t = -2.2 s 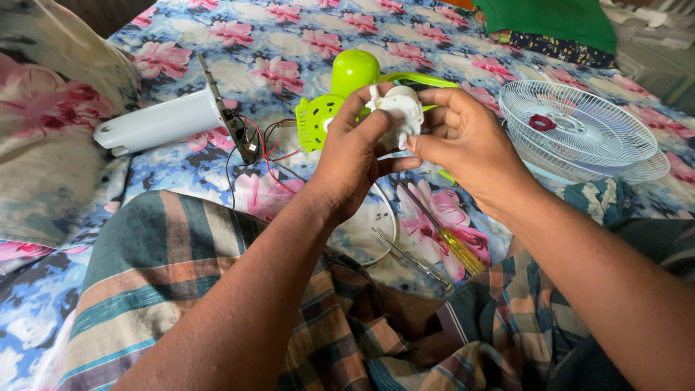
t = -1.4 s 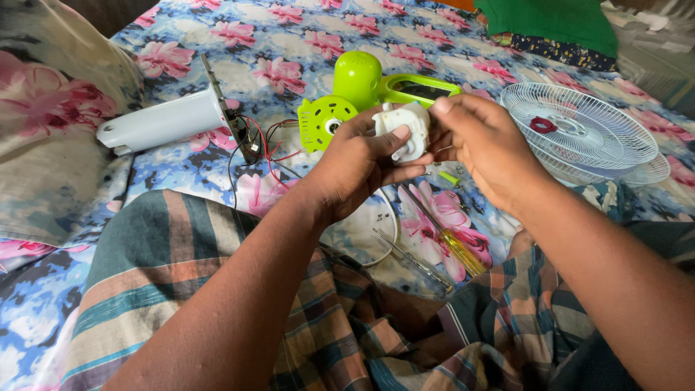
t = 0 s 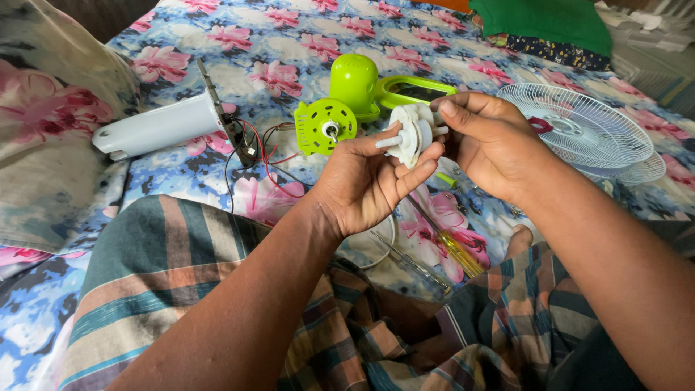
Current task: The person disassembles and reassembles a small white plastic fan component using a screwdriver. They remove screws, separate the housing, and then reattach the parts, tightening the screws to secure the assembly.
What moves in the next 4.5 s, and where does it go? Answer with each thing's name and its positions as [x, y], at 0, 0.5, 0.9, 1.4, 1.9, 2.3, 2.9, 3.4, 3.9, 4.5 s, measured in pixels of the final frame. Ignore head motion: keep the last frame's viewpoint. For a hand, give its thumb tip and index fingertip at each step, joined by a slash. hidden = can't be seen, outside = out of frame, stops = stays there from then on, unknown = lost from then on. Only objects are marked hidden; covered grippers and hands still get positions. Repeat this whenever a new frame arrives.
white plastic fan gearbox: [413, 135] [413, 141] [415, 145] [412, 142] [394, 113] [408, 104] [415, 115] [413, 122] [401, 109] [378, 96]
left hand: [394, 127]/[424, 125] [394, 132]/[422, 134] [399, 140]/[429, 141] [396, 139]/[425, 139] [383, 111]/[389, 81] [400, 115]/[397, 81] [415, 133]/[424, 84] [419, 145]/[424, 98] [411, 133]/[401, 90] [396, 110]/[370, 62]
right hand: [449, 104]/[441, 105] [445, 111]/[430, 112] [438, 115]/[426, 124] [439, 116]/[426, 127] [409, 137]/[420, 120] [429, 128]/[437, 114] [448, 133]/[449, 118] [446, 141]/[439, 125] [436, 125]/[429, 108] [418, 109]/[422, 137]

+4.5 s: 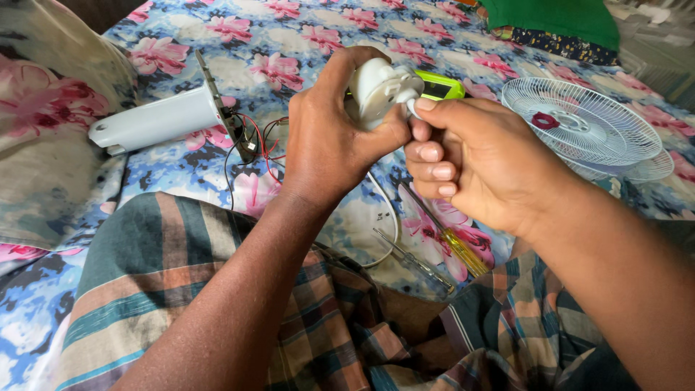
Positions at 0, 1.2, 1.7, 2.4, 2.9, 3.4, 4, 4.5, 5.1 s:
white plastic fan gearbox: [386, 92] [385, 92] [412, 123] [333, 184] [330, 217] [331, 215] [351, 160] [367, 118] [375, 131]
left hand: [404, 107]/[378, 57] [401, 108]/[378, 62] [412, 122]/[421, 104] [331, 183]/[341, 179] [330, 220]/[335, 219] [333, 215]/[337, 215] [357, 159]/[347, 153] [369, 119]/[373, 115] [383, 130]/[376, 121]
right hand: [427, 106]/[432, 136] [428, 103]/[427, 140] [444, 104]/[432, 110] [410, 230]/[409, 235] [377, 244]/[382, 249] [394, 247]/[383, 246] [386, 240]/[385, 234] [384, 222]/[390, 216] [400, 191]/[399, 191]

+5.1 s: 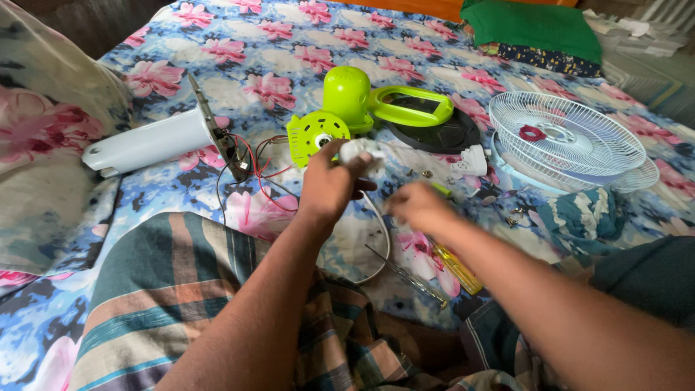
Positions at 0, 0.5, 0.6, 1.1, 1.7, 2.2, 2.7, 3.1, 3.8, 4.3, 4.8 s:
white plastic fan gearbox: [359, 155] [370, 163] [370, 164] [371, 165] [373, 172] [348, 157] [359, 156] [358, 154] [358, 155] [355, 156] [361, 155]
slim clear-handled screwdriver: [408, 277] [408, 277] [408, 277] [408, 277] [408, 277] [396, 268] [435, 166] [428, 168] [429, 174] [423, 180] [424, 184]
left hand: [366, 155]/[360, 145] [380, 170]/[365, 151] [381, 170]/[364, 150] [381, 172]/[365, 155] [384, 177]/[370, 161] [355, 162]/[340, 147] [367, 160]/[352, 143] [366, 158]/[351, 141] [365, 161]/[351, 142] [364, 164]/[350, 139] [369, 163]/[355, 136]
right hand: [387, 209]/[386, 209] [388, 161]/[384, 158] [389, 161]/[386, 159] [391, 162]/[388, 159] [396, 164]/[389, 162] [413, 286]/[421, 280] [431, 177]/[438, 166] [432, 179]/[436, 170] [436, 190]/[439, 172] [430, 186]/[435, 180] [431, 175]/[432, 202]

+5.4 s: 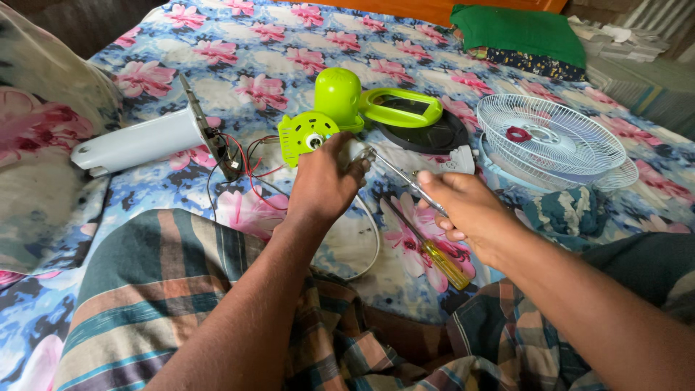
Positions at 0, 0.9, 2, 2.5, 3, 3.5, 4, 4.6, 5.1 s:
white plastic fan gearbox: [356, 155] [357, 158] [360, 150] [363, 157] [368, 157] [369, 161] [370, 161] [400, 150] [413, 158]
slim clear-handled screwdriver: [415, 186] [415, 191] [423, 192] [422, 203] [427, 197] [421, 191] [427, 202] [447, 172] [452, 151]
left hand: [364, 162]/[350, 135] [365, 168]/[351, 138] [370, 161]/[358, 133] [374, 167]/[362, 136] [377, 166]/[366, 138] [379, 175]/[370, 148] [378, 171]/[366, 152] [392, 147]/[398, 145] [410, 169]/[406, 144]
right hand: [424, 178]/[420, 198] [421, 185]/[414, 205] [423, 178]/[411, 193] [413, 187]/[398, 202] [419, 174]/[397, 182] [413, 192]/[402, 190] [426, 174]/[412, 193] [435, 149]/[429, 159] [429, 156]/[435, 129]

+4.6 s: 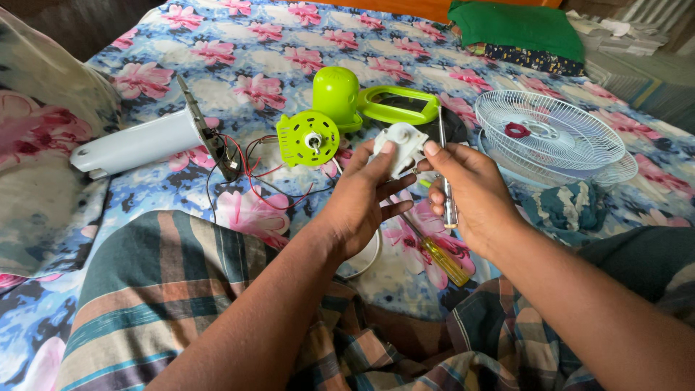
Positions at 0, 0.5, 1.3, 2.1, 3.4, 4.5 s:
white plastic fan gearbox: [399, 149] [412, 157] [414, 163] [314, 121] [302, 146] [360, 199]
slim clear-handled screwdriver: [445, 171] [448, 149] [457, 136] [403, 213] [395, 238] [409, 197]
left hand: [390, 146]/[397, 144] [409, 168]/[404, 143] [408, 162]/[419, 134] [301, 114]/[313, 93] [284, 135]/[290, 125] [352, 175]/[367, 198]
right hand: [433, 148]/[428, 158] [427, 155]/[434, 128] [426, 162]/[422, 136] [391, 219]/[387, 216] [397, 245]/[399, 239] [412, 211]/[408, 194]

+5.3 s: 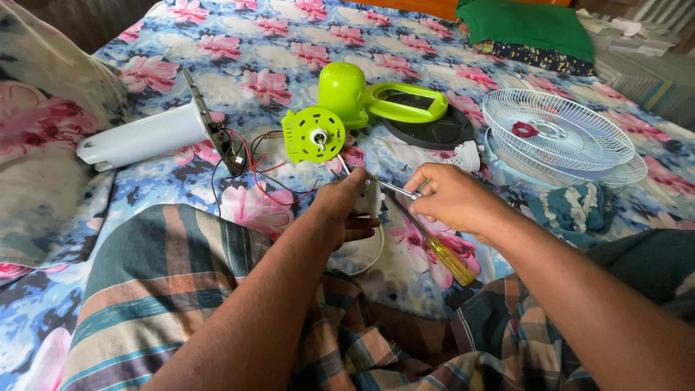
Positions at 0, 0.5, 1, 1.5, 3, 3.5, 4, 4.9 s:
white plastic fan gearbox: [366, 198] [361, 196] [361, 196] [356, 173] [355, 156] [352, 135] stops
slim clear-handled screwdriver: [412, 195] [409, 195] [405, 199] [408, 196] [401, 187] [402, 178] [399, 167] [395, 169]
left hand: [366, 174]/[371, 190] [364, 175]/[367, 187] [360, 174]/[366, 183] [364, 162]/[359, 157] [358, 143]/[357, 139] [361, 134]/[357, 123] stops
right hand: [413, 209]/[408, 193] [414, 208]/[405, 195] [411, 205]/[401, 193] [400, 194]/[402, 194] [389, 183]/[398, 180] [398, 171]/[396, 176] [398, 170]/[398, 173] [393, 172]/[393, 175]

